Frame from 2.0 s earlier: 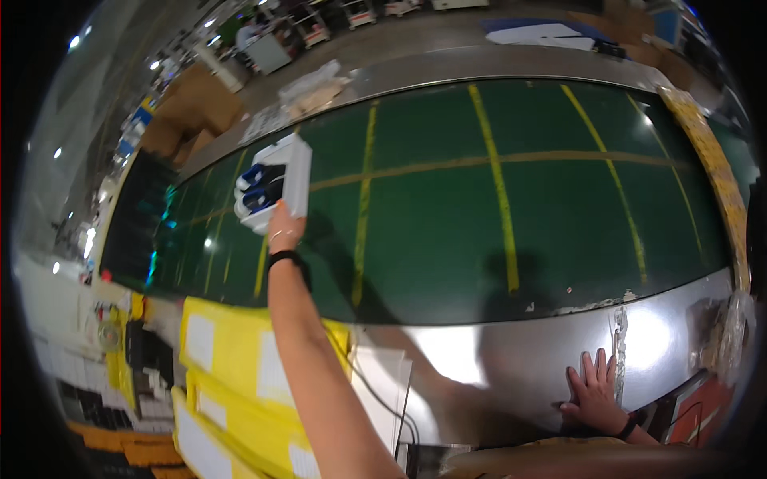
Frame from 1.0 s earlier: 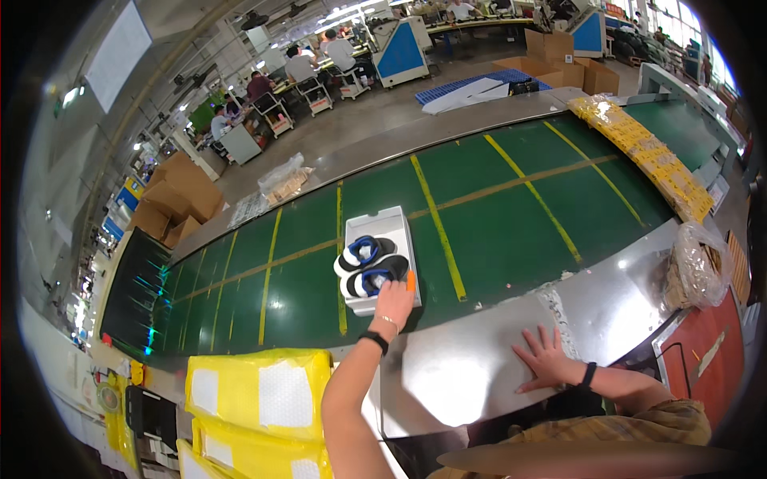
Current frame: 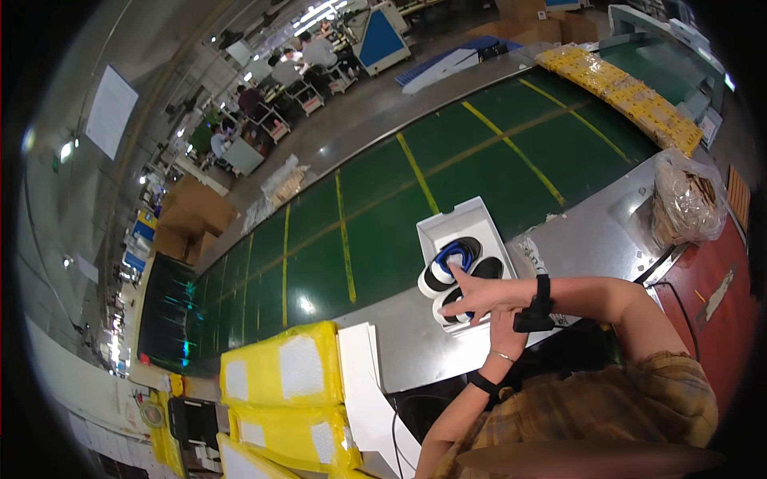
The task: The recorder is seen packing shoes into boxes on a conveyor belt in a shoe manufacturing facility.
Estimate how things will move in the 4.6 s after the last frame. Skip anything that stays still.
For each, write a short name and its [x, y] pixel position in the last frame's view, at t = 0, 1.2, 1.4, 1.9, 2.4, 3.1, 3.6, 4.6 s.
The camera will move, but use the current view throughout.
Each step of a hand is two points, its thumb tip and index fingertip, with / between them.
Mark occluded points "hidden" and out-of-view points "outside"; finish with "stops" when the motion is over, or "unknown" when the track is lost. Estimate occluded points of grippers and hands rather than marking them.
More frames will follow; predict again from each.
white shoe box base: [467, 257] [478, 259] [497, 254] [451, 249] [447, 282] [476, 286] [461, 302] [461, 302]
white GEOX box lid: hidden hidden [527, 247] [529, 249] [559, 223] stops
black sneaker with blue lining: [449, 263] [605, 201] stops
black sneaker with blue lining: [470, 287] [638, 215] stops
white tissue paper sheet: hidden hidden hidden hidden hidden [298, 362] [358, 328] [458, 292]
left hand: [529, 313]/[527, 301] [509, 309]/[497, 313] [526, 306]/[516, 305] [460, 305]/[453, 303] [494, 326]/[478, 305] [310, 372]/[307, 379] [440, 325]/[443, 314] [329, 354]/[330, 354]
right hand: [442, 312]/[455, 271] [596, 273]/[589, 234] [536, 308]/[542, 255] [565, 282]/[562, 238] [575, 277]/[566, 252] [518, 335]/[512, 330] [453, 322]/[437, 309] [558, 233]/[551, 223]

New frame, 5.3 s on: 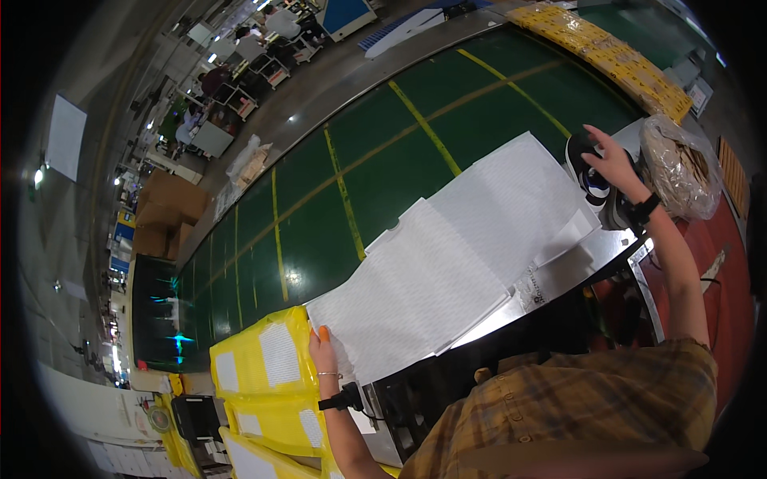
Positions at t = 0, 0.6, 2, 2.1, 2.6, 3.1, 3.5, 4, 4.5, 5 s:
black sneaker with blue lining: [586, 168] [586, 168] [586, 168] [586, 168] [586, 168] [589, 162] [455, 245] [442, 264] hidden hidden
black sneaker with blue lining: [621, 206] [626, 187] hidden hidden hidden hidden hidden hidden hidden hidden
white tissue paper sheet: [449, 263] [439, 267] [433, 258] [441, 253] [462, 259] [463, 255] [463, 255] [463, 255] [442, 258] [443, 276]
left hand: [323, 328]/[322, 323] [326, 328]/[324, 325] [377, 324]/[363, 306] [405, 307]/[365, 274] [468, 306]/[443, 267] [438, 280]/[430, 249] [435, 282]/[426, 265] [421, 254]/[423, 258] [428, 253]/[433, 248] [425, 268]/[415, 237]
right hand: [587, 157]/[586, 125] [629, 189]/[631, 166] [432, 313]/[428, 303] [451, 320]/[440, 307] [589, 221]/[587, 196] [601, 183]/[602, 164] [519, 273]/[509, 244] [508, 277]/[503, 274] [474, 298]/[457, 282] [476, 324]/[477, 318]

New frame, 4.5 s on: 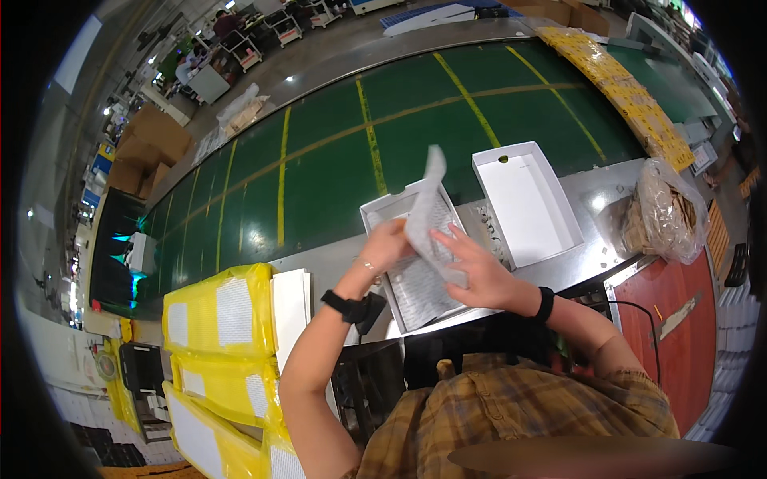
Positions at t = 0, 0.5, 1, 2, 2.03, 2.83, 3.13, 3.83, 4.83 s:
white shoe box base: [416, 257] [416, 257] [416, 257] [416, 257] [416, 257] [416, 257] [416, 257] [416, 257] [434, 268]
white GEOX box lid: [526, 204] [526, 204] [523, 205] [414, 252] [418, 251] [425, 238] [361, 110] [349, 235] [311, 271]
white tissue paper sheet: [429, 239] [423, 259] [424, 257] hidden hidden hidden [443, 284] [443, 284] [427, 269]
left hand: [413, 232]/[419, 228] [406, 247]/[402, 213] [418, 301]/[415, 261] [392, 272]/[382, 259] [396, 270]/[386, 257] [395, 262]/[379, 244] [328, 247]/[241, 222] [310, 293]/[322, 274] [286, 322]/[301, 301]
right hand: [455, 286]/[440, 267] [449, 314]/[450, 308] [497, 228]/[506, 207] [461, 288]/[464, 242] [464, 284]/[467, 241] [472, 253]/[475, 246] [467, 204]/[463, 132] [497, 249]/[492, 216] [508, 303]/[502, 299]

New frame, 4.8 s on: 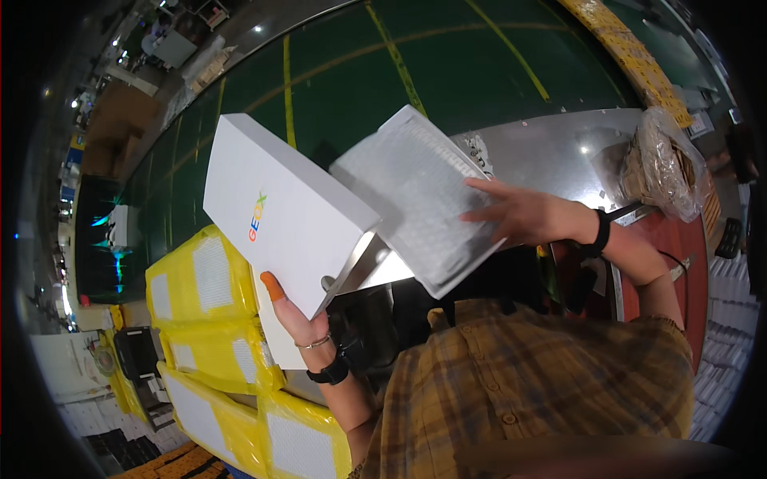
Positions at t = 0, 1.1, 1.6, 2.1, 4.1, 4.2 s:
white shoe box base: [425, 201] [467, 199] [424, 186] stops
white GEOX box lid: [285, 213] [367, 139] [374, 148] [594, 127] [579, 149] [579, 149]
white tissue paper sheet: [419, 201] [469, 198] [469, 162] [419, 163] [434, 171] [434, 171]
left hand: [264, 276]/[279, 250] [318, 183]/[345, 175] [325, 223]/[341, 200] [445, 203]/[437, 175] [403, 254]/[405, 233] [396, 256]/[395, 233]
right hand: [508, 241]/[501, 236] [530, 173]/[531, 153] [495, 174]/[492, 117] [619, 154]/[627, 135] [465, 216]/[459, 213] [468, 217]/[460, 214]

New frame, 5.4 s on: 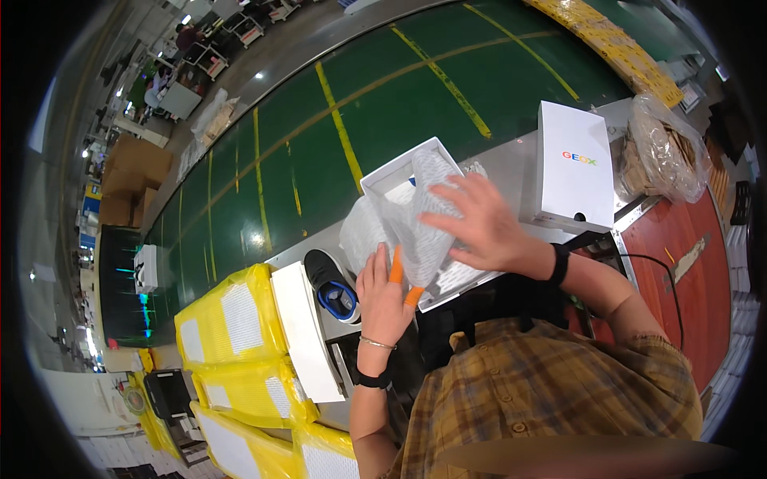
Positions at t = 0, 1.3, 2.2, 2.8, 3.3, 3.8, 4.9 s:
black sneaker with blue lining: hidden [443, 208] [424, 195] [421, 244] [417, 249] [399, 253] [410, 274]
white tissue paper sheet: [422, 222] [444, 232] [443, 224] [441, 219] [446, 216] [383, 253] [363, 281]
right hand: [458, 238]/[436, 206] [456, 200]/[436, 198] [438, 187]/[434, 200] [432, 256]/[432, 256] [427, 258]/[418, 264] [411, 258]/[402, 266] [414, 300]/[434, 301]

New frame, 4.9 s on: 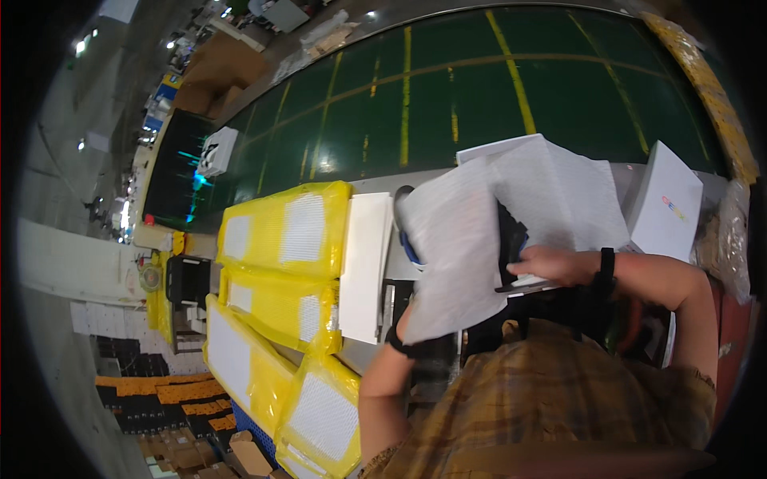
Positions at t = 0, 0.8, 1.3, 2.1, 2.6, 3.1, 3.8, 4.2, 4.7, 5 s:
white GEOX box lid: [666, 204] [666, 204] [666, 204] [666, 204] [666, 210] [677, 181] [588, 177] [524, 186] [423, 211] [411, 207]
black sneaker with blue lining: [405, 228] [405, 228] [402, 216] [516, 206] [535, 206] stops
white tissue paper sheet: [491, 228] [531, 215] [530, 213] [544, 230] [544, 230] [531, 228] [510, 239] [510, 239] [546, 226] [555, 206]
left hand: [478, 267]/[480, 220] [421, 209]/[429, 195] [404, 243]/[394, 230] [496, 161]/[495, 170] [518, 170]/[520, 174] [531, 268]/[533, 255] [502, 253]/[513, 247] [482, 257]/[463, 203] [379, 276]/[408, 262] [384, 240]/[411, 219]
right hand: [509, 269]/[520, 278] [527, 299]/[533, 278] [537, 272]/[533, 264] [632, 271]/[635, 257] [643, 284]/[651, 268] [671, 245]/[677, 242] [604, 270]/[610, 267] [542, 308]/[545, 302] [591, 265]/[569, 270] [561, 227]/[570, 206]

